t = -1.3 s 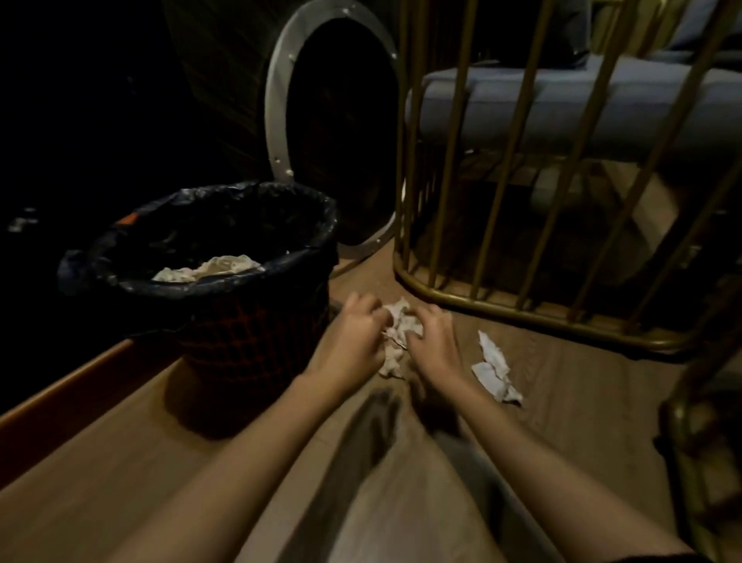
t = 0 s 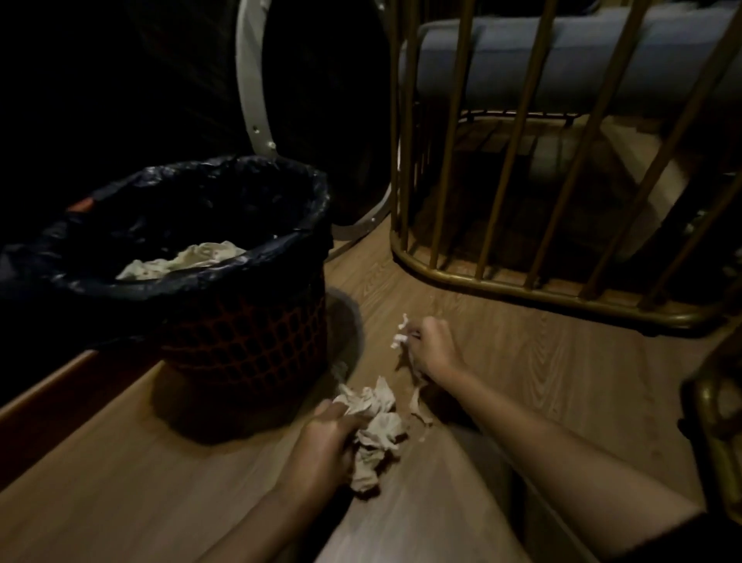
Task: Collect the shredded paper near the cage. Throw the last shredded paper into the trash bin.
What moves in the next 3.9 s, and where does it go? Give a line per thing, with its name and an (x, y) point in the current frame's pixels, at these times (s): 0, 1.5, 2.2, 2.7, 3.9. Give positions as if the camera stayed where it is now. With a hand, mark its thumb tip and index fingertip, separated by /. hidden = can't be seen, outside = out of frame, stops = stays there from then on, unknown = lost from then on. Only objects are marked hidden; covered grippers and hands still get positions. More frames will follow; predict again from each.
crumpled off-white paper wad: (373, 430) (293, 515) (133, 234) (111, 261) (111, 261)
white torn paper piece: (403, 337) (335, 485) (167, 218) hidden (229, 256)
small paper scrap: (417, 406) (417, 406) (417, 406) (417, 406) (261, 359)
left hand: (356, 442)/(380, 422) (262, 532)/(282, 536) (97, 217)/(115, 168) (151, 445)/(157, 434) (147, 354)/(142, 362)
right hand: (404, 335)/(399, 337) (359, 466)/(337, 466) (180, 210)/(174, 191) (277, 399)/(268, 389) (250, 346)/(248, 349)

